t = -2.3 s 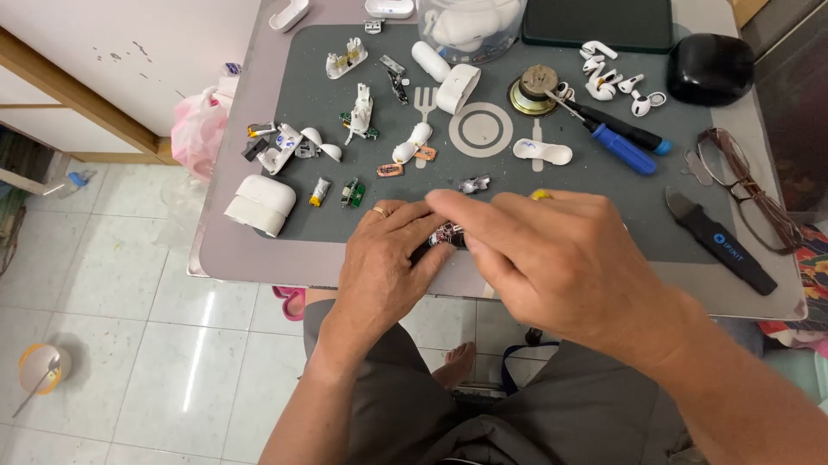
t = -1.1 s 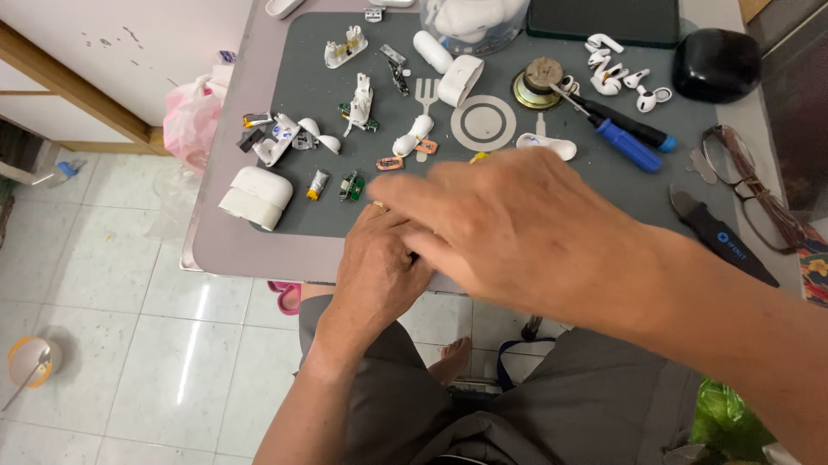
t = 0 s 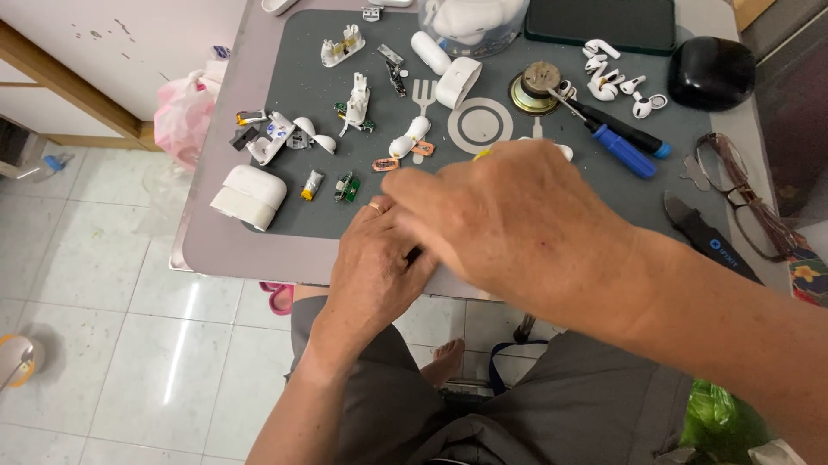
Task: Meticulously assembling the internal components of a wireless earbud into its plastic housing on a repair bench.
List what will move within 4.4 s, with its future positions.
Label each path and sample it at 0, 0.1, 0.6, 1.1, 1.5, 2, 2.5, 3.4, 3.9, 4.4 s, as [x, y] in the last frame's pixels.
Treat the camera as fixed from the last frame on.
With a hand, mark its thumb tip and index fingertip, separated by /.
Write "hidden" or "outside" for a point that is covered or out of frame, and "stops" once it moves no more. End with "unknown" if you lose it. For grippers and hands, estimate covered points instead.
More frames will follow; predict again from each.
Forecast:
black precision screwdriver: hidden hidden hidden hidden hidden hidden [473, 216] [705, 219] [683, 228] [666, 218]
white plastic inner housing: hidden hidden hidden hidden hidden [432, 242] [444, 236] [459, 234] [459, 234] [478, 224]
red circuit board with battery: hidden hidden hidden hidden hidden [432, 238] [444, 231] [457, 225] [457, 225] [466, 217]
left hand: [439, 236]/[423, 257] [442, 231]/[440, 241] [435, 234]/[436, 245] [435, 234]/[432, 244] [446, 233]/[446, 231] [448, 237]/[448, 224] [452, 243]/[444, 217] [461, 118]/[451, 136] [457, 107]/[443, 131] [470, 232]/[477, 214]
right hand: [405, 205]/[423, 209] [432, 213]/[387, 184] [461, 218]/[370, 184] [458, 226]/[365, 186] [432, 212]/[404, 179] [433, 215]/[398, 179] [469, 215]/[408, 157] [731, 220]/[759, 190] [676, 220]/[688, 202] [557, 281]/[574, 254]

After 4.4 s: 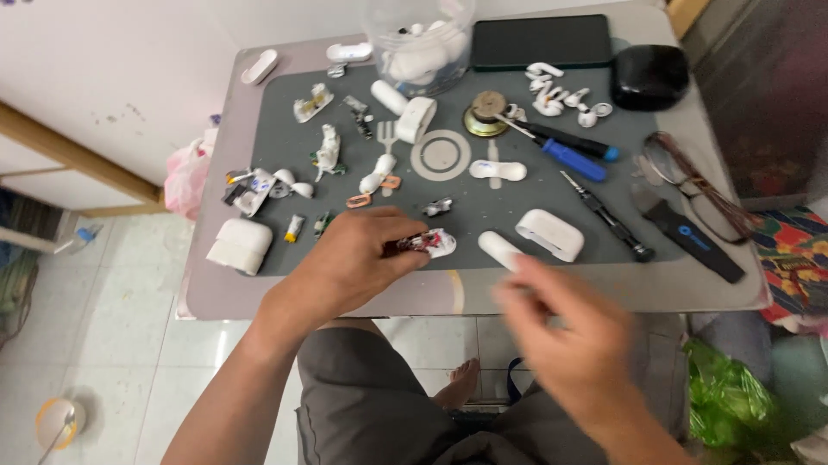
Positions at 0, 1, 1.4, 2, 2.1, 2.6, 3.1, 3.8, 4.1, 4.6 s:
white plastic inner housing: [433, 245] [450, 264] [450, 269] [458, 273] [459, 274] [466, 271] [471, 271] [475, 275] stops
red circuit board with battery: [422, 240] [435, 260] [430, 250] [383, 234] stops
small gray metal hinge bracket: [437, 207] [437, 207] [437, 207] [437, 207] [437, 207] [419, 201] [460, 257] [471, 266] [476, 268] [474, 272]
left hand: [423, 254]/[430, 237] [441, 277]/[443, 245] [430, 273]/[430, 240] [385, 235]/[381, 227] [407, 221]/[407, 212] [421, 208]/[421, 191] [450, 268]/[457, 250] [455, 278]/[467, 263] [458, 287]/[468, 271] [466, 302]/[474, 265]
right hand: [506, 289]/[513, 263] [453, 278]/[447, 254] [458, 284]/[446, 257] [470, 289]/[464, 262] [474, 286]/[466, 261] [482, 283]/[475, 258] [474, 282]/[473, 255] [475, 285]/[473, 255] stops

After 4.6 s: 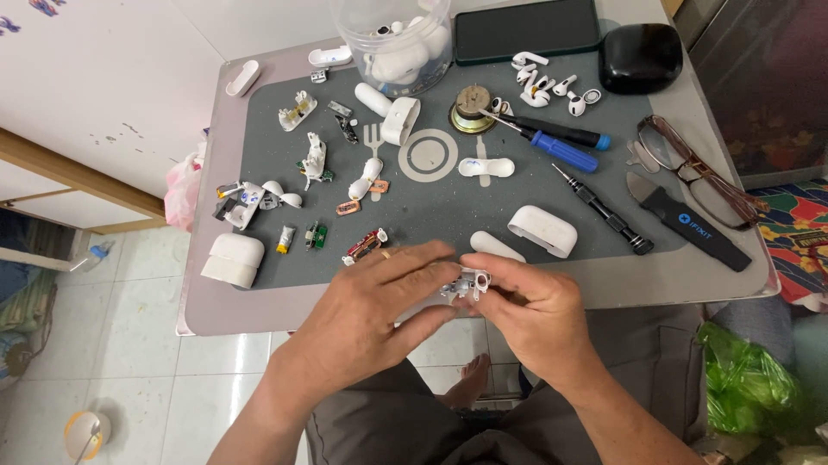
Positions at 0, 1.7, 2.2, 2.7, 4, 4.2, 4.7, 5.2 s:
white plastic inner housing: [463, 283] [455, 263] [457, 263] [449, 271] [458, 268] [458, 271] [455, 273] [457, 278]
small gray metal hinge bracket: [459, 279] [451, 252] [451, 251] [450, 235] [454, 259] [456, 263] [457, 266] [457, 277]
left hand: [454, 309]/[459, 271] [452, 271]/[447, 263] [448, 257]/[418, 272] [439, 241]/[467, 227] [445, 268]/[449, 257] [447, 271]/[454, 269] [446, 267]/[461, 255] [443, 291]/[453, 267]

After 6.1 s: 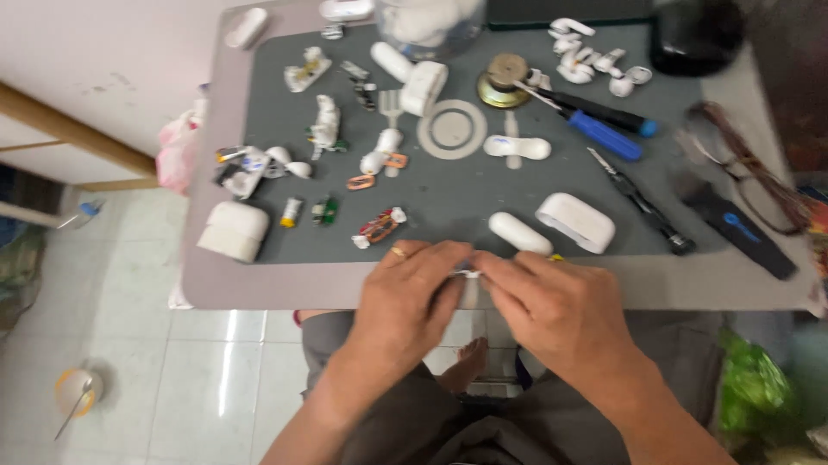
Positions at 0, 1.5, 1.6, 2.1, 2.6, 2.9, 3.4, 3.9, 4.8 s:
white plastic inner housing: [463, 271] [465, 253] [465, 253] [467, 253] [466, 257] [472, 259] [504, 261] stops
red circuit board with battery: [379, 227] [456, 239] [456, 239] [452, 237] [455, 244] [454, 240] [453, 248] [484, 264] [461, 235]
left hand: [456, 275]/[466, 248] [439, 253]/[442, 234] [439, 252]/[441, 234] [435, 249]/[437, 235] [438, 260]/[444, 240] [434, 253]/[436, 232] [427, 233]/[429, 224] [454, 255]/[454, 230] [447, 254]/[449, 234]
right hand: [491, 270]/[479, 263] [475, 255]/[498, 227] [479, 257]/[499, 222] [485, 254]/[490, 227] [487, 254]/[490, 228] [485, 256]/[491, 226] [482, 261]/[496, 223] [503, 276]/[507, 256] [502, 257]/[504, 225]

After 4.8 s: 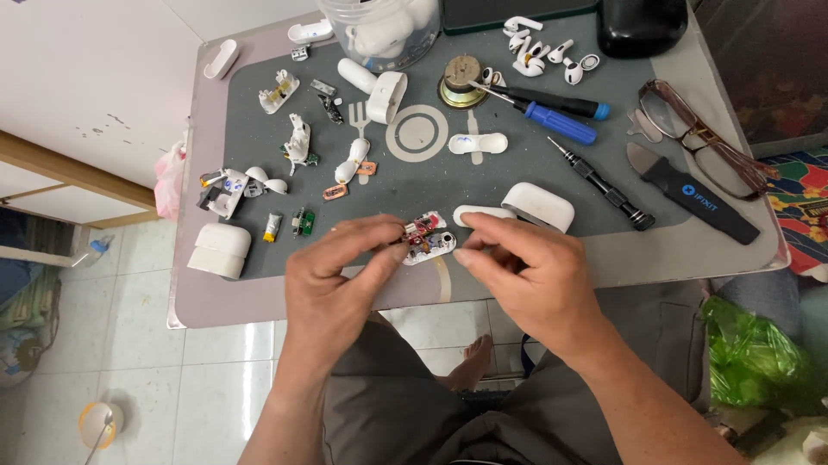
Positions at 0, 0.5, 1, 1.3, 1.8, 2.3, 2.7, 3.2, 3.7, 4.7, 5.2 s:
white plastic inner housing: [431, 248] [429, 248] [431, 245] [430, 244] [428, 249] [428, 251] [428, 254] [441, 238] [439, 237] [412, 243] [419, 248]
red circuit board with battery: [420, 230] [429, 240] [430, 238] [429, 239] [428, 240] [431, 241] [428, 248] [427, 255] [425, 256] [427, 262] [429, 265]
left hand: [409, 248]/[407, 229] [419, 256]/[419, 238] [415, 259]/[418, 245] [413, 259]/[418, 246] [410, 258]/[419, 247] [413, 256]/[427, 246] [415, 259]/[421, 252] [411, 262]/[405, 263] [417, 263]/[407, 232] [426, 271]/[422, 249] [429, 275]/[422, 246]
right hand: [464, 247]/[461, 216] [456, 243]/[447, 218] [451, 239]/[445, 230] [453, 239]/[445, 222] [453, 242]/[442, 223] [451, 240]/[440, 228] [449, 250]/[439, 235] [422, 275]/[427, 226] [433, 263]/[432, 239] [451, 273]/[433, 239] [459, 262]/[437, 246]

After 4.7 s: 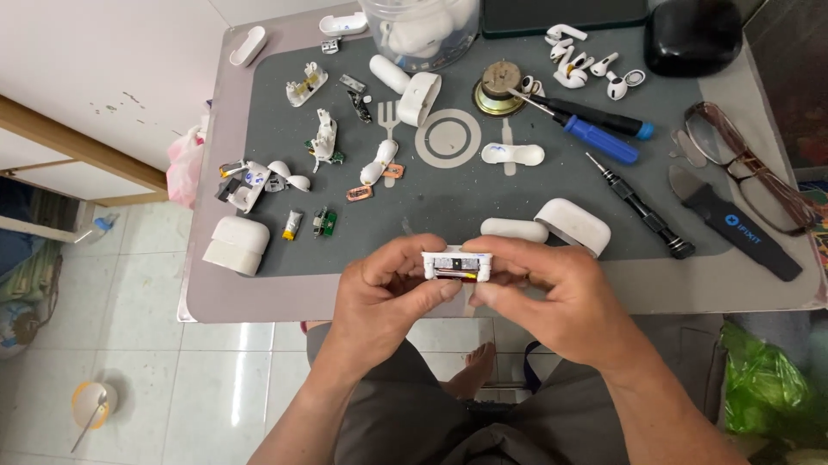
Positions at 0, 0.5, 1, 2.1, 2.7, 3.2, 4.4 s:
red circuit board with battery: [455, 276] [457, 279] [456, 275] [455, 277] [463, 284] [465, 286] [453, 256]
left hand: [454, 286]/[451, 262] [456, 289]/[451, 259] [452, 289]/[445, 240] [446, 292]/[441, 239] [446, 303]/[441, 250] [449, 298]/[451, 256] [450, 285]/[443, 241]
right hand: [479, 290]/[463, 252] [489, 278]/[465, 259] [486, 280]/[468, 255] [476, 293]/[470, 254] [490, 294]/[473, 251] [481, 301]/[477, 260] [480, 267]/[466, 242]

